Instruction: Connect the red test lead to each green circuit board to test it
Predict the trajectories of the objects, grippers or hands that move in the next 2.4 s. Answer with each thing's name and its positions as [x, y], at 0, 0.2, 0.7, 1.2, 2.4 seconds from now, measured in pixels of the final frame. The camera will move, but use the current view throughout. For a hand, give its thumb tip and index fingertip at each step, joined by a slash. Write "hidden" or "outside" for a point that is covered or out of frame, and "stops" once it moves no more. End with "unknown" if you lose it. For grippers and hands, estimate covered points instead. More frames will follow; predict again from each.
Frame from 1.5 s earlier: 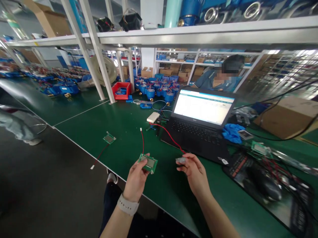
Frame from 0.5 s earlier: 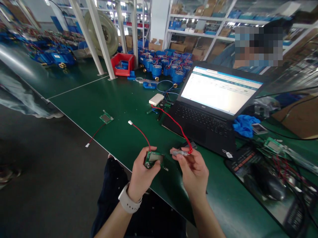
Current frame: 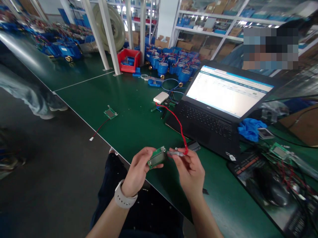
left hand: [154, 151]/[158, 152] [163, 160]/[159, 152] [161, 155]/[157, 153] [159, 154]/[160, 152] [162, 161]/[163, 158]
right hand: [174, 156]/[178, 151] [176, 156]/[179, 151] [173, 159]/[177, 153] [170, 159]/[174, 153] [170, 157]/[172, 152]

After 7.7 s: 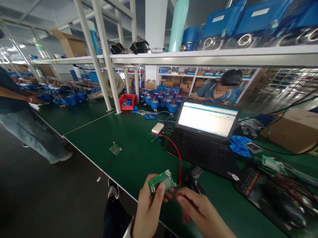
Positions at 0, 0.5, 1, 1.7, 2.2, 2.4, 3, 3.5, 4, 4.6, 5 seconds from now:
red test lead with probe tip: [180, 159] [180, 159] [180, 159] [181, 148] [186, 155] [183, 156] [178, 159] stops
green circuit board with display and wire: [161, 182] [278, 164] [273, 172] stops
green circuit board with display and wire: [115, 149] hidden hidden [138, 178] [144, 181] [151, 183] [152, 184] [154, 185] [153, 185] [156, 190] [155, 188]
right hand: [181, 197]/[174, 194] [317, 172]/[303, 174] [241, 178]/[235, 176] [177, 167]/[177, 163] [182, 173]/[180, 168] [177, 176]/[177, 172] [173, 184]/[171, 178] stops

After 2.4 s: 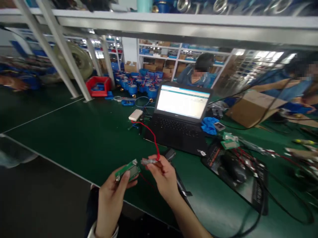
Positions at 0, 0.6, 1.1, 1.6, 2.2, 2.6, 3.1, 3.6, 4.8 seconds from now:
red test lead with probe tip: [156, 142] [151, 146] stops
green circuit board with display and wire: [128, 172] [128, 173] [130, 174] [129, 174] [132, 178] [131, 177] [128, 174] [130, 174] [133, 173]
left hand: [128, 172]/[127, 166] [124, 173]/[125, 166] [126, 176]/[126, 167] [126, 177]/[126, 168] [132, 182]/[130, 170] [132, 181]/[129, 169] [125, 173]/[125, 168] [127, 176]/[127, 168] [129, 174]/[130, 167]
right hand: [147, 164]/[148, 159] [144, 172]/[142, 166] stops

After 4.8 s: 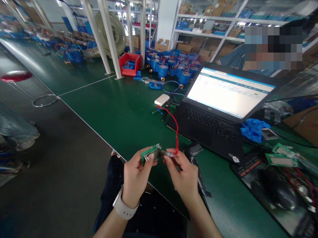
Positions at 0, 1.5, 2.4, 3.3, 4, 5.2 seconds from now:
green circuit board with display and wire: [151, 154] [155, 158] [160, 166] [151, 154] [149, 152] [148, 155]
left hand: [153, 154]/[154, 148] [158, 162]/[157, 151] [162, 169]/[165, 155] [154, 153]/[153, 149] [151, 150]/[150, 147] [154, 153]/[151, 151]

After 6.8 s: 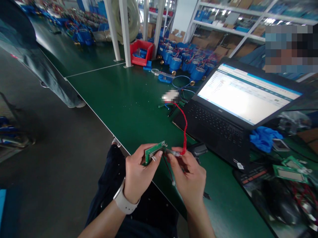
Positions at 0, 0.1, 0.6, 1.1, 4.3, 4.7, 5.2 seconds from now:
red test lead with probe tip: [185, 130] [184, 129] [186, 128] [185, 129] [188, 136] [188, 136] [187, 131]
green circuit board with display and wire: [155, 153] [155, 151] [150, 148] [151, 149] [122, 107] stops
green circuit board with display and wire: hidden hidden hidden hidden outside [139, 187] [137, 159]
left hand: [160, 153]/[157, 146] [159, 152]/[157, 146] [156, 147]/[154, 145] [156, 147]/[153, 145] [201, 204]/[196, 175] [144, 193]/[143, 175] [140, 164]/[141, 162]

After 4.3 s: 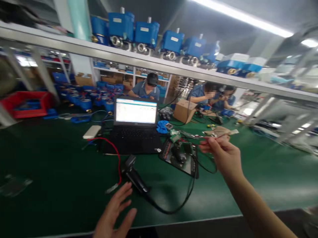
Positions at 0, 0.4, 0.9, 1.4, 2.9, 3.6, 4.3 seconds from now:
red test lead with probe tip: [119, 161] [119, 161] [114, 156] [111, 156] stops
green circuit board with display and wire: [188, 147] outside [56, 232] [79, 206] [89, 205] [92, 205] [92, 206]
left hand: [133, 203]/[127, 185] outside [60, 234]/[66, 230] [84, 202]/[84, 204] [94, 201]/[95, 192] [98, 203]/[97, 192] [97, 202]/[97, 194]
right hand: [207, 139]/[204, 142] [109, 215]/[109, 216] [110, 183]/[109, 181] [109, 184]/[105, 183] [107, 189]/[100, 191] stops

